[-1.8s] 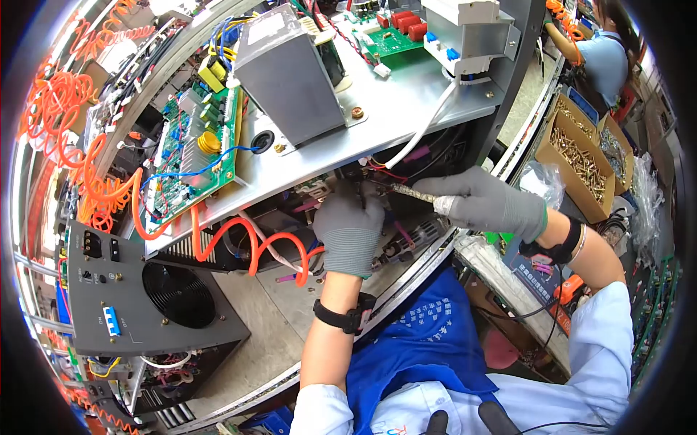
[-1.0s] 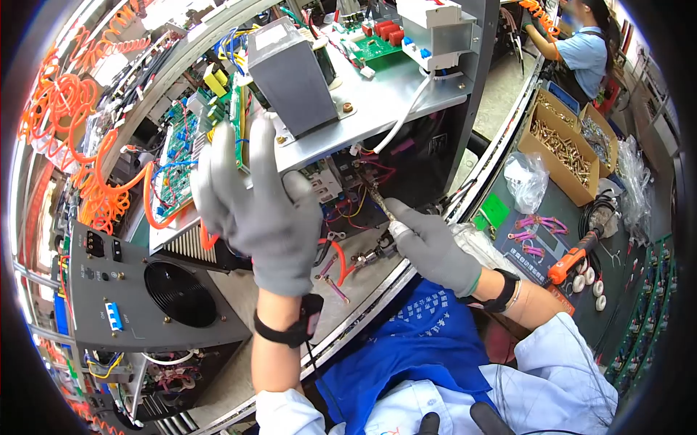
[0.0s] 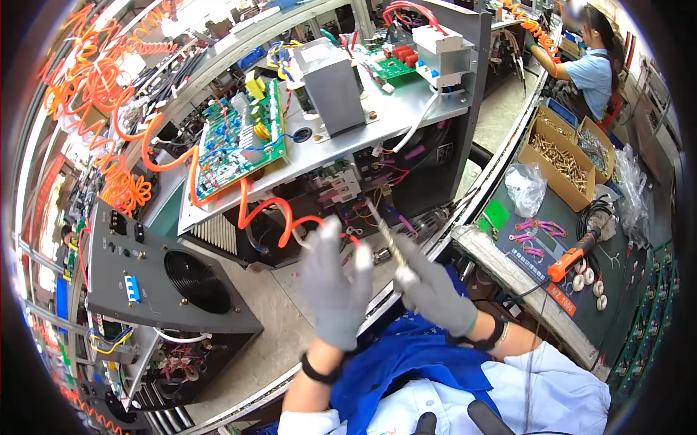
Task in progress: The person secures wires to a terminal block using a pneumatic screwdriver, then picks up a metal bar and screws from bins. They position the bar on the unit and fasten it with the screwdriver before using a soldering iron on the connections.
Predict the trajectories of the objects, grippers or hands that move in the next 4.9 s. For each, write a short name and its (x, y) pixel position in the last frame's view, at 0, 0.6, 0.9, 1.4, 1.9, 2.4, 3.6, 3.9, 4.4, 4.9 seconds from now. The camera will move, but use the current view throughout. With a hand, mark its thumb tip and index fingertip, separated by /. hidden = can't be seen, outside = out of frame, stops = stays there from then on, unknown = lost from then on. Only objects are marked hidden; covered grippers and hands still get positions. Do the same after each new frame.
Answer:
tape-wrapped hand screwdriver: (389, 239) outside outside outside outside (217, 407) (272, 343) (276, 327) (267, 337) (267, 345)
left hand: (355, 247)/(339, 226) outside outside outside outside (202, 405)/(211, 393) (255, 331)/(269, 332) (272, 335)/(293, 340) (268, 352)/(287, 364) (265, 358)/(282, 377)
right hand: (400, 277)/(394, 243) (316, 382)/(298, 369) (334, 350)/(324, 335) (307, 361)/(299, 342) (303, 362)/(296, 344) (229, 371)/(220, 358) (245, 302)/(246, 314) (248, 282)/(248, 291) (242, 294)/(243, 303) (242, 299)/(243, 308)

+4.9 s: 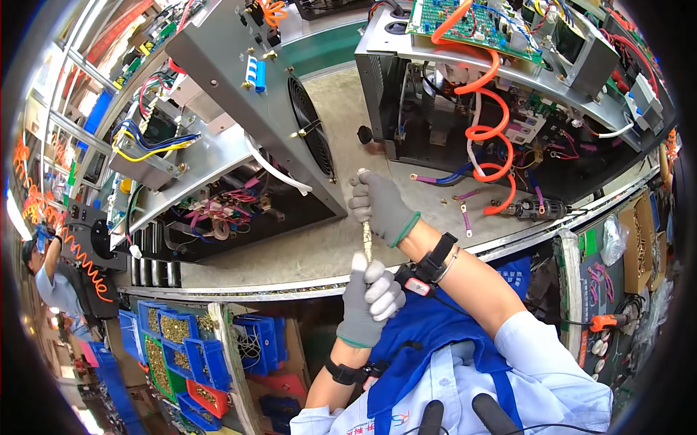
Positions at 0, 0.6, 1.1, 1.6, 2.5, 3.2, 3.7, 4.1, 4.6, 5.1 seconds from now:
tape-wrapped hand screwdriver: (367, 237) (365, 230) (388, 235) (408, 225) (343, 257) (321, 265) (176, 352) (181, 363) hidden hidden
left hand: (360, 252)/(369, 284) (346, 263)/(359, 298) (325, 266)/(391, 269) (315, 265)/(383, 270) (348, 254)/(352, 241) (316, 262)/(330, 257) (176, 350)/(183, 345) (174, 364)/(178, 360) (197, 334)/(192, 331) (469, 238)/(463, 219)
right hand: (359, 171)/(356, 182) (395, 173)/(371, 186) (415, 189)/(410, 194) (416, 201)/(413, 208) (394, 234)/(382, 235) (393, 245)/(380, 251) (442, 243)/(434, 249) (442, 244)/(433, 250) (459, 246)/(448, 252) (554, 250)/(544, 249)

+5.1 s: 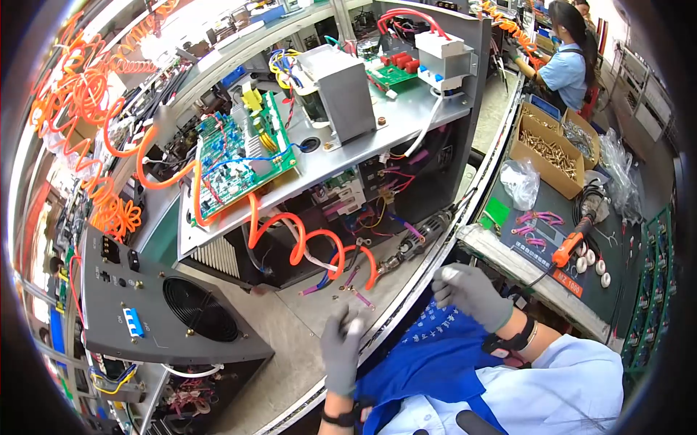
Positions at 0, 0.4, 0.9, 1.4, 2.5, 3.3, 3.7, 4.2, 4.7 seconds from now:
silver pneumatic screwdriver with orange coiled hose: (419, 237) (422, 247) (461, 252) (466, 315) (435, 332) (473, 296) (478, 273) (471, 278) (464, 280)
small brass screw: hidden hidden hidden hidden (341, 299) (409, 240) (401, 198) (402, 202) (402, 207)
left hand: (358, 324)/(347, 309) (399, 290)/(408, 295) (406, 329)/(402, 313) (342, 290)/(336, 281) (335, 295)/(344, 294) (402, 231)/(412, 239) (384, 198)/(391, 191) (399, 202)/(396, 190) (392, 203)/(397, 193)
right hand: (443, 275)/(434, 280) (433, 241)/(428, 244) (452, 235)/(456, 241) (485, 326)/(451, 316) (454, 352)/(419, 334) (491, 325)/(461, 281) (491, 302)/(467, 253) (487, 303)/(459, 259) (476, 309)/(454, 262)

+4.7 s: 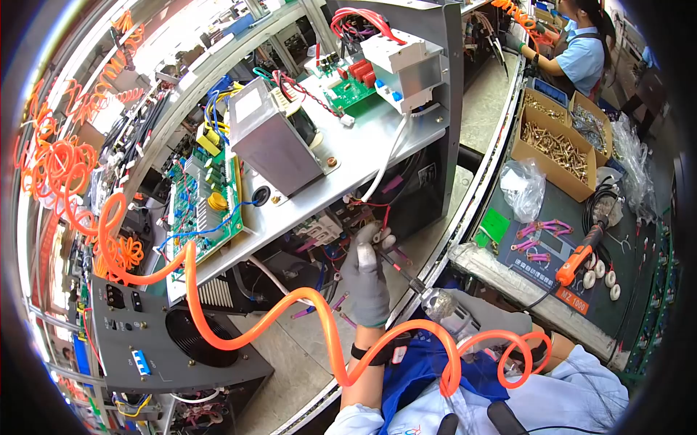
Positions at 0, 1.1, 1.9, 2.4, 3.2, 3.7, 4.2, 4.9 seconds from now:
silver pneumatic screwdriver with orange coiled hose: (449, 313) (447, 312) (450, 302) (447, 300) (425, 302) (412, 297) (417, 284) (422, 279)
small brass screw: (374, 245) (377, 240) (376, 220) (362, 222) hidden hidden hidden hidden
left hand: (359, 246)/(371, 226) (355, 248)/(369, 223) (358, 224)/(367, 214) (363, 228)/(366, 216) (368, 220)/(370, 218) (366, 217)/(375, 215) (366, 202)/(372, 196) (380, 278)/(374, 268)
right hand: (452, 353)/(436, 298) (449, 351)/(432, 296) (449, 347)/(437, 284) (447, 342)/(429, 280) (426, 333)/(410, 288) (407, 333)/(399, 290) (413, 315)/(405, 277) (421, 314)/(411, 270)

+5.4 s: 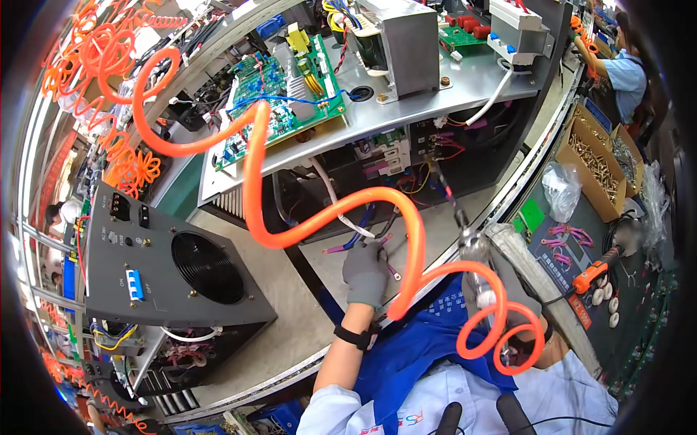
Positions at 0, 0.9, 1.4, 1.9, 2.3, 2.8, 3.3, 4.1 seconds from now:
silver pneumatic screwdriver with orange coiled hose: (477, 266) (498, 306) (512, 296) (523, 280) (527, 277) (528, 282) stops
small brass screw: hidden (436, 229) (447, 225) (455, 182) hidden hidden hidden hidden
left hand: (379, 252)/(376, 248) (426, 227)/(436, 226) (442, 217)/(444, 220) (427, 169)/(449, 172) (430, 155)/(438, 156) (427, 159)/(441, 156) (443, 154)/(447, 159) (442, 157)/(446, 155)
right hand: (476, 300)/(465, 248) (500, 350)/(487, 292) (525, 336)/(495, 292) (522, 322)/(509, 265) (528, 318)/(516, 263) (523, 322)/(520, 267) (526, 323)/(516, 269) (516, 324)/(515, 265)

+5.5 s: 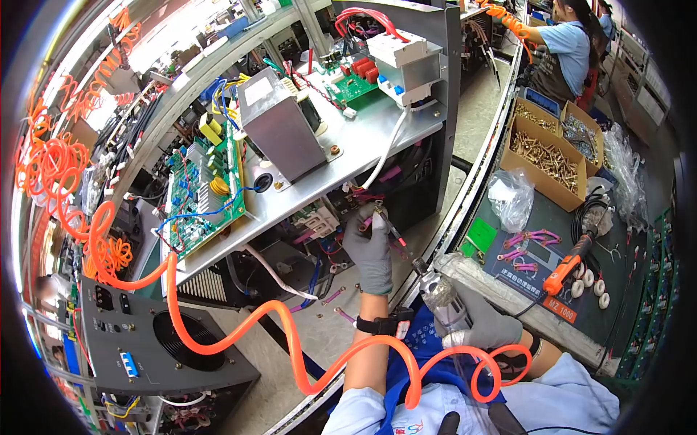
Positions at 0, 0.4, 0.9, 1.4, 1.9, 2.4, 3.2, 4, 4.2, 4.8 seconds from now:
silver pneumatic screwdriver with orange coiled hose: (445, 304) (445, 295) (445, 290) (440, 290) (461, 295) (417, 292) (409, 282) (411, 272) (405, 283) (386, 372)
small brass screw: (378, 210) (388, 203) (382, 194) (374, 203) (367, 209) hidden hidden hidden hidden hidden
left hand: (378, 211)/(374, 206) (384, 215)/(378, 206) (363, 209)/(342, 196) (366, 209)/(366, 196) (374, 216)/(376, 204) (367, 213)/(367, 208) (361, 204)/(368, 197) (330, 310)/(327, 301) (315, 328)/(309, 318) (261, 424)/(254, 419)
right hand: (443, 346)/(431, 290) (443, 335)/(434, 294) (441, 331)/(436, 283) (437, 333)/(431, 275) (446, 330)/(427, 281) (416, 323)/(404, 285) (403, 308)/(397, 276) (406, 303)/(404, 267) (401, 310)/(398, 273) (383, 392)/(369, 358)

